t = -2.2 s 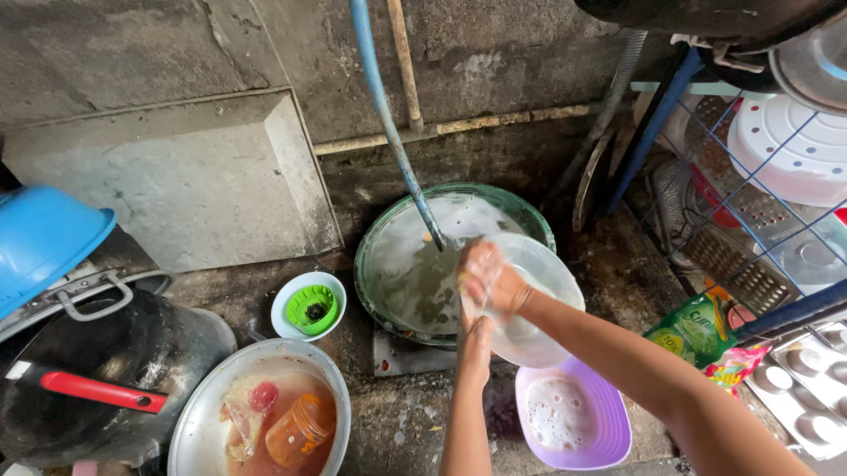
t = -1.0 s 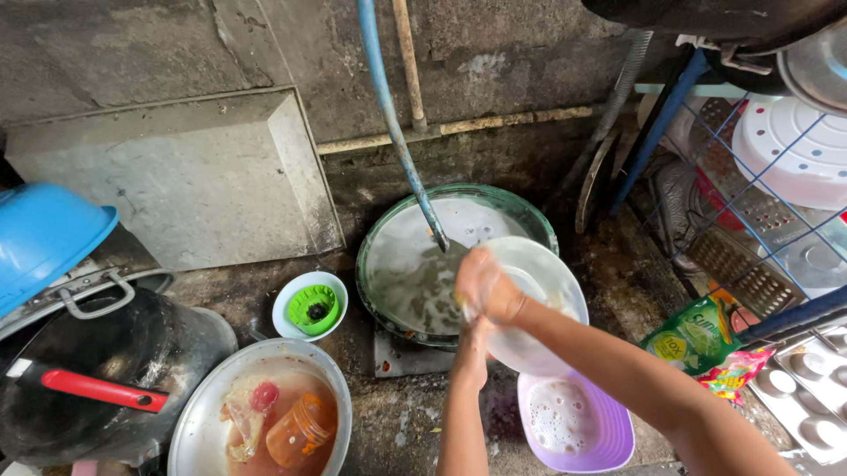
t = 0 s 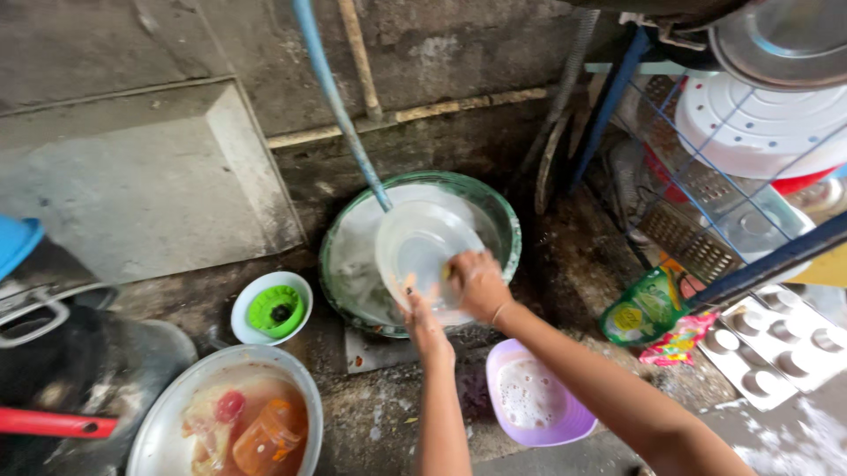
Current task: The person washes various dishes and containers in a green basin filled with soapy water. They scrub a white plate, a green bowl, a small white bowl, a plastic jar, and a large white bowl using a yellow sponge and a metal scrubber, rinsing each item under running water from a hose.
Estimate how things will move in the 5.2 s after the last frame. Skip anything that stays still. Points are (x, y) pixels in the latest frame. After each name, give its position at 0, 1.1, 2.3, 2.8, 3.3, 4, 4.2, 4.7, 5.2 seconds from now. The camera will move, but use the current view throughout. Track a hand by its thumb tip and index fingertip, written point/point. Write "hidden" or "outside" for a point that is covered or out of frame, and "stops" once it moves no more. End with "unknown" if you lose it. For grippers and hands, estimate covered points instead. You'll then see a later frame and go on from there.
translucent white plastic plate: (430, 259) (460, 258) (454, 270) (453, 272) (451, 272) (450, 274) (450, 275) (439, 277) (435, 274)
yellow sponge: (451, 271) (613, 389) (624, 396) (624, 396) (624, 396) (624, 396) (624, 396) (607, 367) (529, 387)
pink detergent sachet: (678, 340) (678, 340) (572, 384) (546, 375) (554, 377) (713, 355) (693, 336) (682, 344) (682, 344)
left hand: (414, 293)/(403, 282) (431, 288)/(438, 273) (425, 296)/(414, 291) (423, 297)/(425, 289) (422, 299)/(411, 293) (419, 303)/(404, 296) (419, 303)/(405, 296) (421, 306)/(408, 300) (428, 311)/(411, 295)
right hand: (453, 277)/(450, 269) (639, 387)/(645, 383) (608, 370)/(597, 353) (576, 370)/(566, 350) (581, 371)/(572, 352) (719, 363)/(717, 360) (706, 355)/(711, 343) (616, 390)/(621, 366) (529, 377)/(515, 370)

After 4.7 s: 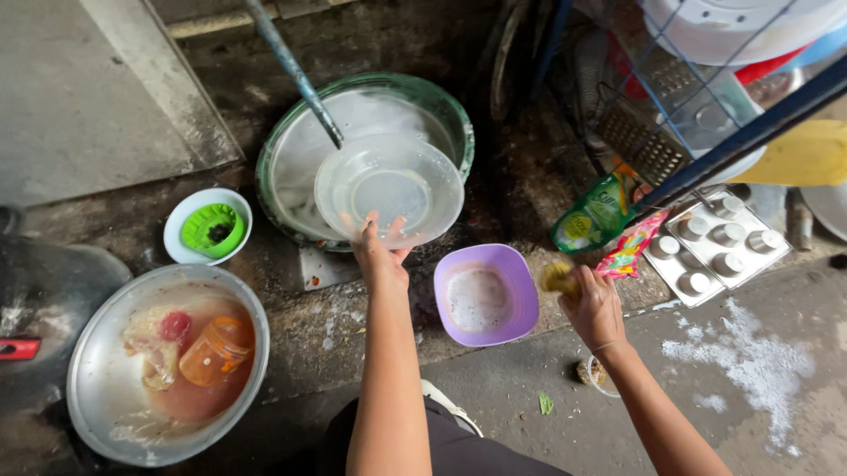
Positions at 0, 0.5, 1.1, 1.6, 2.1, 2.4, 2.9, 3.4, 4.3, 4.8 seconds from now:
translucent white plastic plate: (389, 193) (385, 190) (425, 185) (455, 185) (446, 175) (467, 184) (470, 188) (423, 170) (439, 172) (418, 167)
yellow sponge: (559, 279) (486, 302) (424, 178) (410, 158) (411, 188) (449, 138) (407, 156) (431, 221) (390, 192) (410, 208)
left hand: (369, 222)/(358, 219) (378, 228)/(361, 214) (398, 213)/(403, 201) (401, 209)/(402, 207) (399, 199)/(406, 199) (437, 218)/(432, 200) (425, 213)/(429, 213) (377, 202)/(379, 203) (391, 201)/(388, 189) (373, 204)/(387, 193)
right hand: (564, 298)/(570, 275) (485, 292)/(472, 287) (429, 200)/(418, 164) (413, 199)/(412, 192) (433, 218)/(425, 203) (442, 174)/(433, 145) (433, 166)/(416, 136) (451, 227)/(427, 216) (414, 226)/(399, 197) (427, 228)/(421, 221)

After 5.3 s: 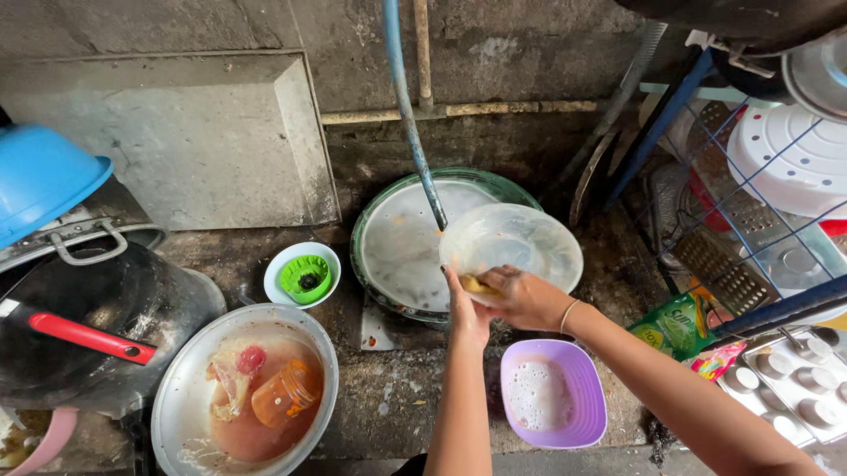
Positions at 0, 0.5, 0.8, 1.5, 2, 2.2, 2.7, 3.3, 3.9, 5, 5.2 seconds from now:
translucent white plastic plate: (512, 253) (491, 246) (497, 271) (454, 262) (457, 265) (471, 229) (470, 245) outside hidden hidden hidden
yellow sponge: (476, 283) (558, 180) (491, 211) (504, 262) (487, 251) (475, 247) (498, 293) (474, 269) (326, 267) (442, 253) (448, 256)
small green plastic bowl: (304, 279) (304, 279) (304, 279) (304, 279) (304, 279) (304, 279) (304, 279) (304, 279) (304, 279) (438, 256) (446, 254)
left hand: (442, 268)/(481, 262) (450, 258)/(455, 250) (455, 263)/(469, 262) (406, 282)/(437, 279) (416, 269)/(447, 279) (460, 251)/(474, 265) (496, 299)/(492, 279) outside outside (254, 411)/(254, 389) (288, 374)/(291, 356)
right hand: (487, 319)/(466, 292) (541, 193)/(550, 187) (492, 231)/(493, 221) (507, 275)/(501, 252) (497, 262)/(490, 241) (483, 272)/(469, 249) (486, 265)/(476, 272) (473, 252)/(458, 255) (328, 275)/(327, 266) (449, 267)/(445, 258) (452, 261)/(450, 256)

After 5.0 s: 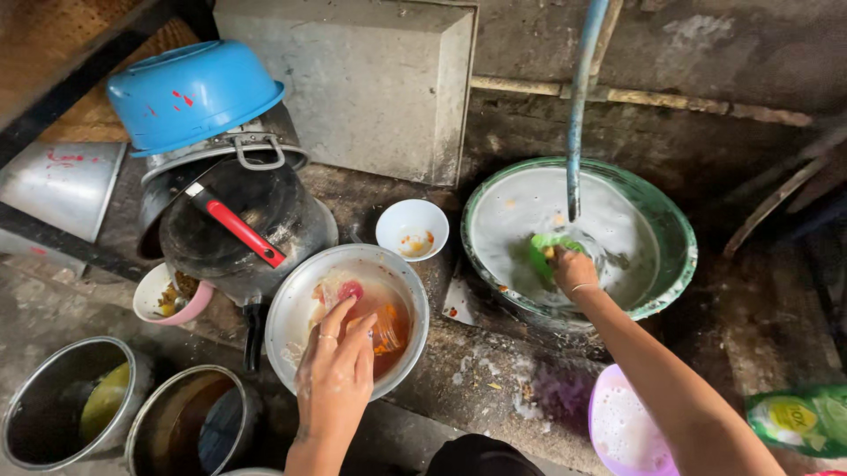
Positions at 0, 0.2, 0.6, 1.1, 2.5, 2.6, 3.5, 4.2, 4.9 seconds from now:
yellow sponge: (551, 253) (557, 257) (617, 270) (606, 290) (597, 251) (580, 260) (578, 256) (589, 287) (553, 289)
small green plastic bowl: (552, 254) (561, 254) (567, 259) (556, 275) (573, 253) (566, 260) (554, 246) (536, 270) (539, 271)
left hand: (364, 338)/(369, 319) (399, 316)/(406, 301) (501, 274)/(498, 271) (544, 284)/(524, 273) (508, 283)/(491, 270) (505, 285)/(497, 273) (508, 285)/(506, 273) (528, 282)/(511, 266) (552, 290)/(528, 271)
right hand: (554, 269)/(553, 258) (560, 264)/(558, 258) (603, 252)/(597, 255) (599, 264)/(588, 269) (571, 270)/(596, 252) (568, 270)/(593, 254) (563, 268)/(584, 250) (581, 269)/(585, 252) (553, 280)/(550, 270)

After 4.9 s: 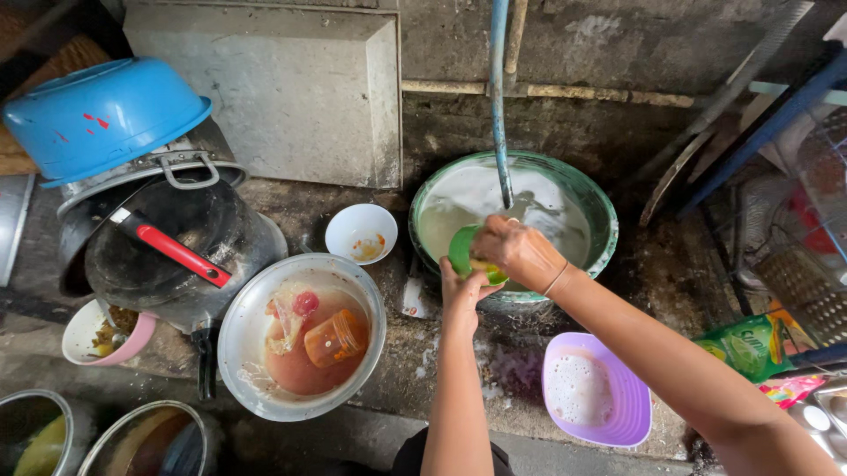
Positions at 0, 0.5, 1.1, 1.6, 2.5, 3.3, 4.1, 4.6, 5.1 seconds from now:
yellow sponge: (487, 267) (502, 247) (508, 222) (474, 250) (495, 200) (486, 216) (487, 209) (486, 222) (514, 259)
left hand: (489, 269)/(466, 255) (487, 261)/(460, 248) (464, 248)/(467, 246) (464, 255)/(447, 254) (482, 266)/(462, 245) (484, 262)/(459, 242) (483, 259)/(464, 245) (480, 261)/(454, 241) (480, 262)/(441, 246)
right hand: (486, 258)/(482, 250) (500, 265)/(503, 246) (515, 240)/(511, 214) (502, 276)/(475, 267) (519, 232)/(494, 211) (512, 231)/(484, 216) (512, 218)/(488, 208) (499, 236)/(487, 223) (515, 248)/(495, 250)

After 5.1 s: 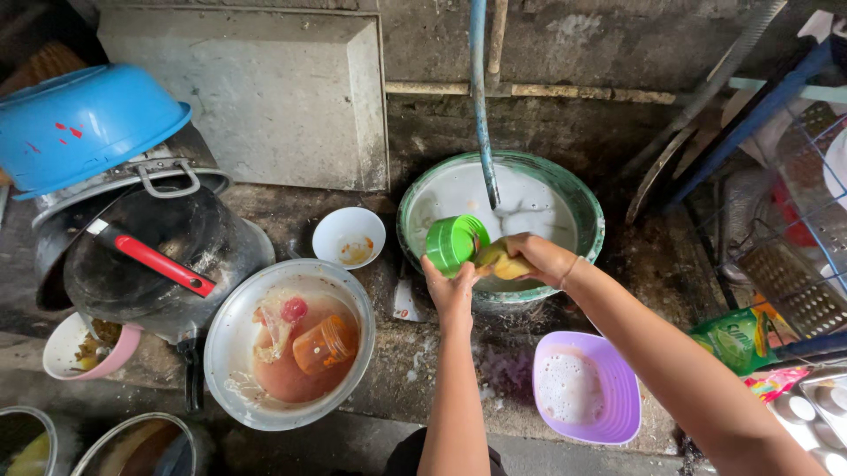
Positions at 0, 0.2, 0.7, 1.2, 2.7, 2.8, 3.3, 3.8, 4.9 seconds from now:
yellow sponge: (503, 259) (493, 233) (493, 225) (477, 231) (512, 223) (483, 250) (489, 244) (490, 251) (584, 394)
small green plastic bowl: (457, 245) (458, 248) (450, 246) (452, 247) (499, 258) (499, 273) (477, 248) (478, 256) hidden
left hand: (469, 263)/(430, 248) (472, 263)/(442, 247) (465, 260)/(434, 247) (466, 264)/(441, 248) (500, 281)/(469, 248) (503, 275)/(475, 248) (460, 263)/(459, 255) (483, 259)/(456, 240) unknown
right hand: (504, 249)/(484, 251) (521, 240)/(493, 227) (517, 249)/(490, 237) (496, 244)/(485, 234) (514, 223)/(504, 221) (504, 237)/(500, 236) (495, 243)/(496, 236) (501, 248)/(498, 238) (520, 242)/(517, 238)

